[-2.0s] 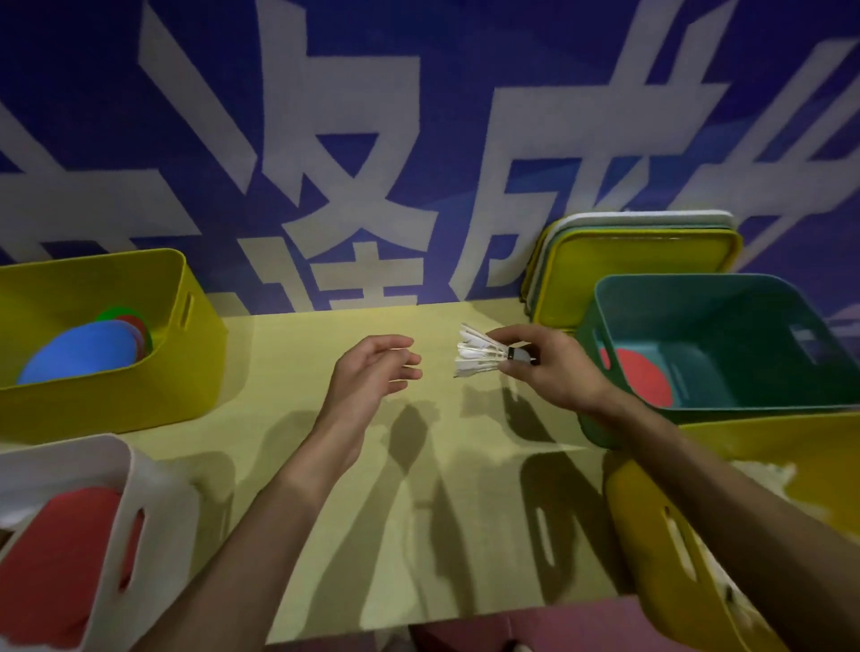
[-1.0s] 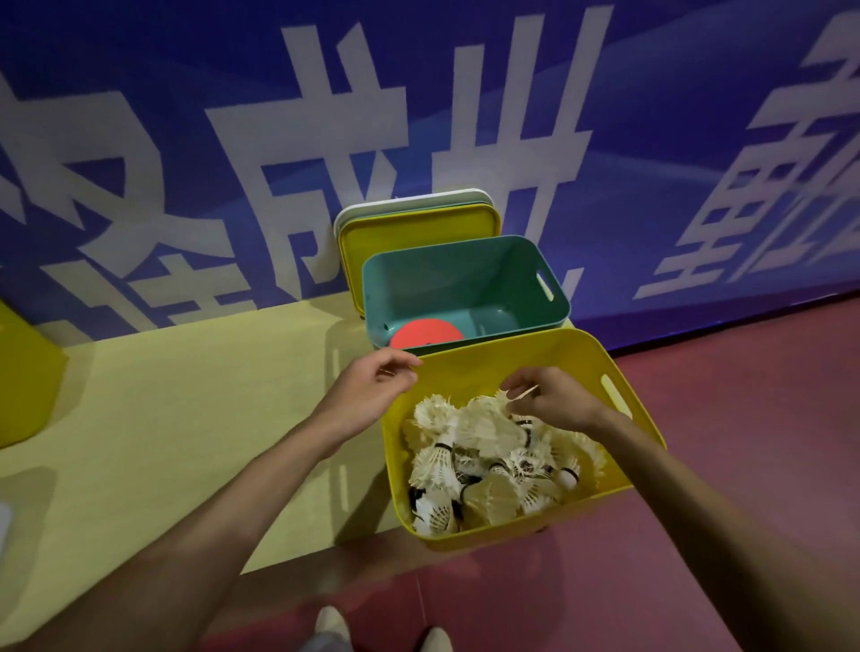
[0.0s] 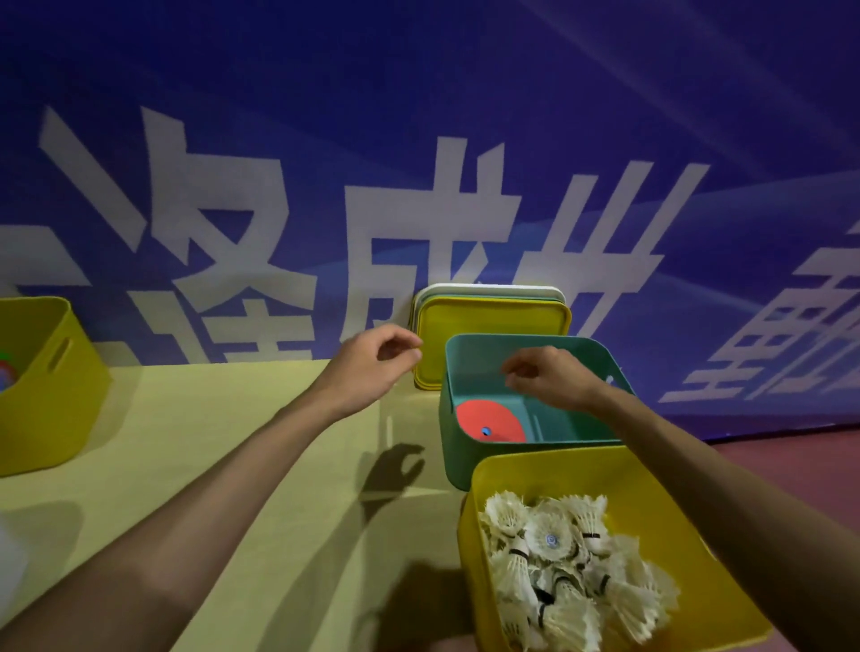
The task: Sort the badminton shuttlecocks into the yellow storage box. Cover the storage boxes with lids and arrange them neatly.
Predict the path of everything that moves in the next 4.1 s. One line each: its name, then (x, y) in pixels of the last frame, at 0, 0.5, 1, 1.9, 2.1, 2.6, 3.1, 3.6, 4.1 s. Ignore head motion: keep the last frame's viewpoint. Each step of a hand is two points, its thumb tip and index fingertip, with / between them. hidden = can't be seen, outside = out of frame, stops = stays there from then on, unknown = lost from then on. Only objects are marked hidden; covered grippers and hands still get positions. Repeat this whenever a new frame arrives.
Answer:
yellow plastic lid: hidden hidden hidden (495, 295) (498, 293) (514, 261) (459, 239) (25, 335) outside
left hand: (419, 347)/(424, 337) (449, 320)/(454, 312) (465, 312)/(469, 308) (449, 307)/(457, 302) (442, 295)/(447, 288) (451, 251)/(436, 250) (363, 214)/(365, 239) outside outside
right hand: (509, 377)/(500, 368) (525, 323)/(514, 311) (509, 284)/(507, 284) (496, 286)/(496, 292) (499, 283)/(498, 285) (519, 235)/(514, 233) (487, 222)/(481, 215) (186, 333)/(184, 327) (96, 352)/(143, 346)

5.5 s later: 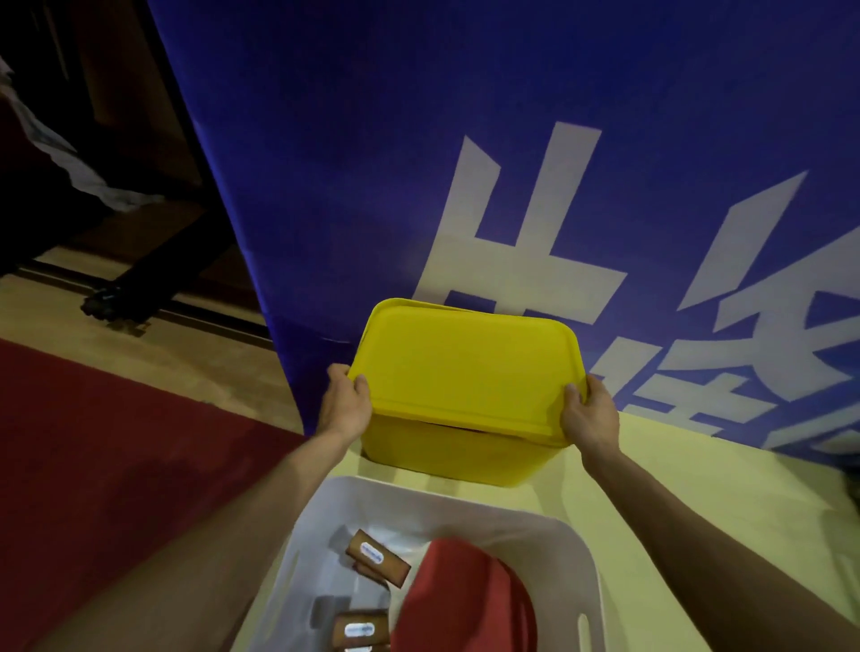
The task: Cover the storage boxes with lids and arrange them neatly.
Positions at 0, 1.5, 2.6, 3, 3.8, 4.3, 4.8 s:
yellow plastic lid: (468, 368) (465, 368) (443, 354) stops
left hand: (359, 376)/(350, 373) (356, 379)/(352, 352) (547, 410)/(563, 378) outside outside outside outside
right hand: (571, 381)/(584, 374) (563, 386)/(576, 379) (654, 428)/(637, 413) outside outside outside outside

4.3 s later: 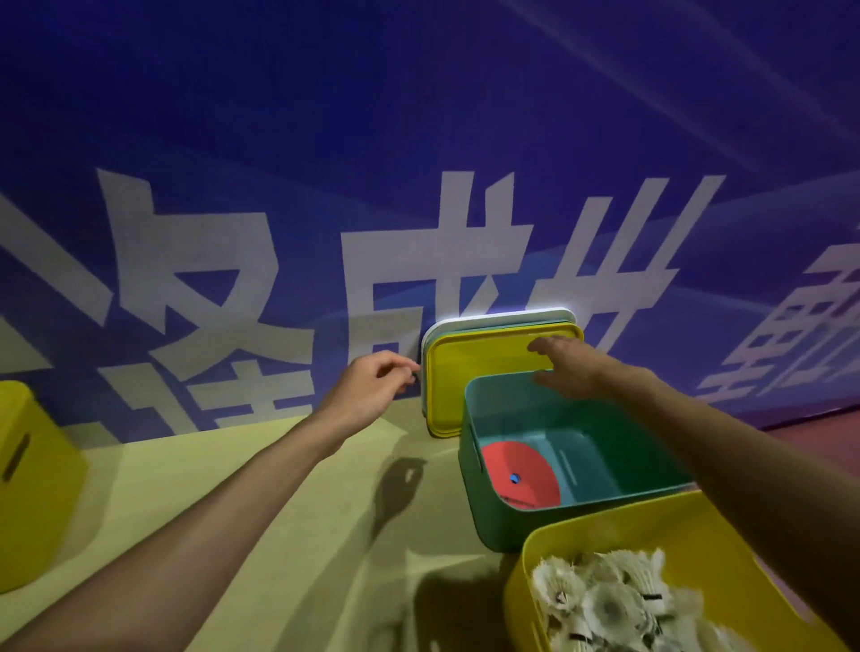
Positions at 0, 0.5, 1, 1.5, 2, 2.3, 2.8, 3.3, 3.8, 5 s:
white plastic lid: (497, 319) (497, 319) (505, 323) (489, 320) (414, 315) (322, 316) (114, 401) outside outside outside
left hand: (407, 364)/(424, 365) (436, 345)/(444, 343) (426, 355)/(435, 351) (407, 347)/(420, 343) (313, 307)/(303, 342) (191, 355)/(198, 364) outside outside unknown
right hand: (532, 372)/(528, 342) (505, 328)/(500, 312) (500, 318)/(495, 309) (503, 291)/(492, 287) (432, 261)/(419, 258) (327, 306)/(313, 290) (215, 394)/(239, 351) (63, 638)/(174, 575) outside outside

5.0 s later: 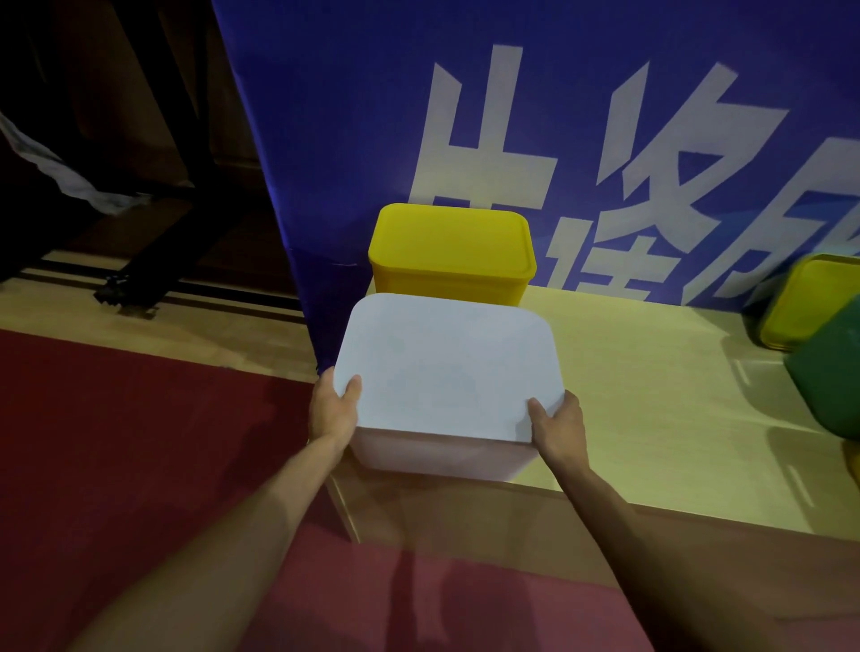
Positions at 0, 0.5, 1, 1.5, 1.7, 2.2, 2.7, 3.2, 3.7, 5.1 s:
white plastic lid: (449, 366) (445, 366) (418, 363) (418, 363) (418, 363) hidden hidden hidden hidden hidden
yellow plastic lid: (816, 300) (816, 300) (816, 300) (816, 300) (816, 300) (816, 300) (816, 300) (816, 300) (816, 300) outside
left hand: (353, 376)/(348, 368) (388, 379)/(380, 337) (657, 349)/(664, 332) outside outside outside outside outside outside (842, 273)/(833, 272)
right hand: (528, 398)/(545, 396) (544, 400)/(562, 395) (734, 378)/(720, 366) outside outside outside outside outside outside outside

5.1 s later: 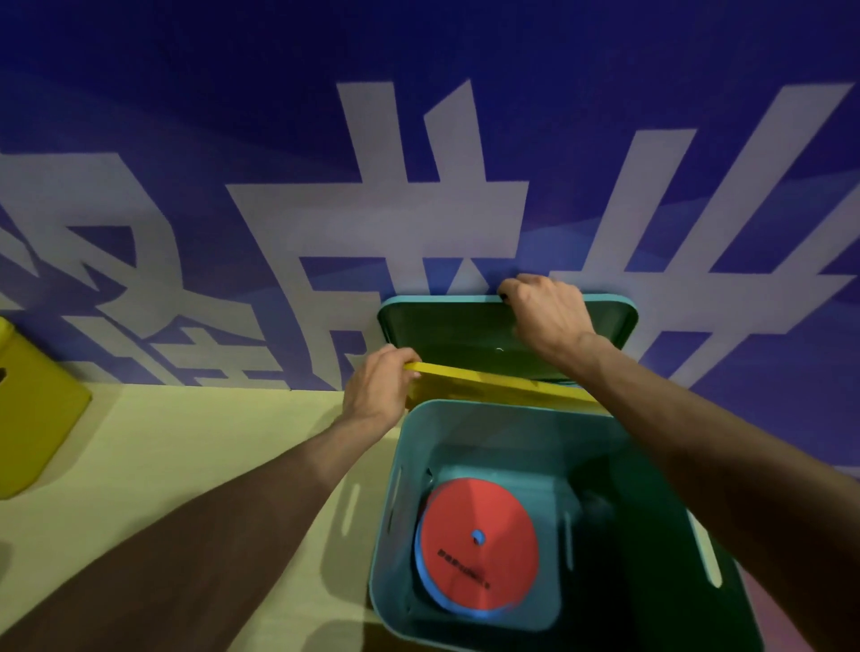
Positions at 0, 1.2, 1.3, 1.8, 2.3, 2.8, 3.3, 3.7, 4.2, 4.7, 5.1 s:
teal plastic lid: (504, 333) (340, 227) (200, 313) (316, 643) (576, 603) (570, 573) (560, 541) (554, 524) (549, 517) (549, 517) (556, 520)
yellow plastic lid: (508, 390) (505, 366) stops
left hand: (417, 364)/(419, 359) (168, 219)/(211, 214) (121, 262)/(169, 246) (143, 501)/(192, 485) (372, 554)/(374, 519) (393, 551)/(386, 526) (400, 522)/(394, 500) (399, 503)/(400, 483) (403, 504)/(404, 482) (403, 520)/(374, 478) (489, 485)/(500, 451)
right hand: (523, 303)/(507, 290) (509, 179)/(475, 135) (485, 183)/(478, 153) (670, 547)/(755, 534) (706, 588)/(751, 555) (690, 594)/(734, 560) (686, 565)/(733, 531) (686, 556)/(718, 525) (690, 556)/(713, 534) (673, 550)/(714, 521) (628, 442)/(629, 390)

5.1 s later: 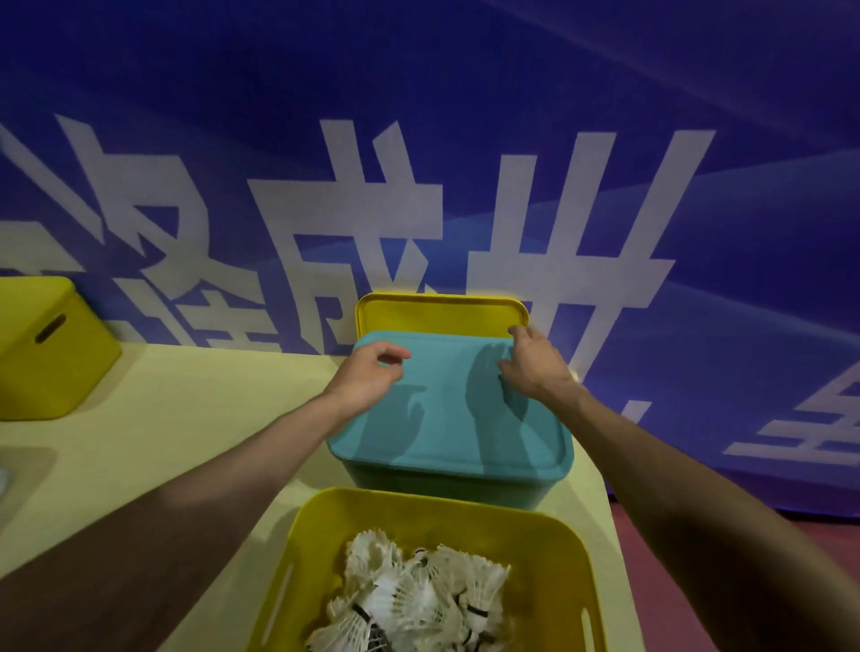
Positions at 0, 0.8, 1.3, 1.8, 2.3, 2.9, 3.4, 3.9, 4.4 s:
yellow plastic lid: (442, 317) (445, 318) (468, 292) (354, 425) outside outside outside (426, 626) (426, 607)
left hand: (400, 367)/(411, 351) (384, 340)/(393, 329) (375, 334)/(378, 321) (182, 387)/(218, 391) outside/(93, 632) outside outside/(256, 640) (268, 640)/(266, 603) (285, 617)/(277, 593)
right hand: (505, 359)/(512, 329) (459, 301)/(461, 300) (491, 267)/(487, 267) (437, 388)/(418, 370) outside outside outside outside/(611, 626) (547, 649)/(603, 610)

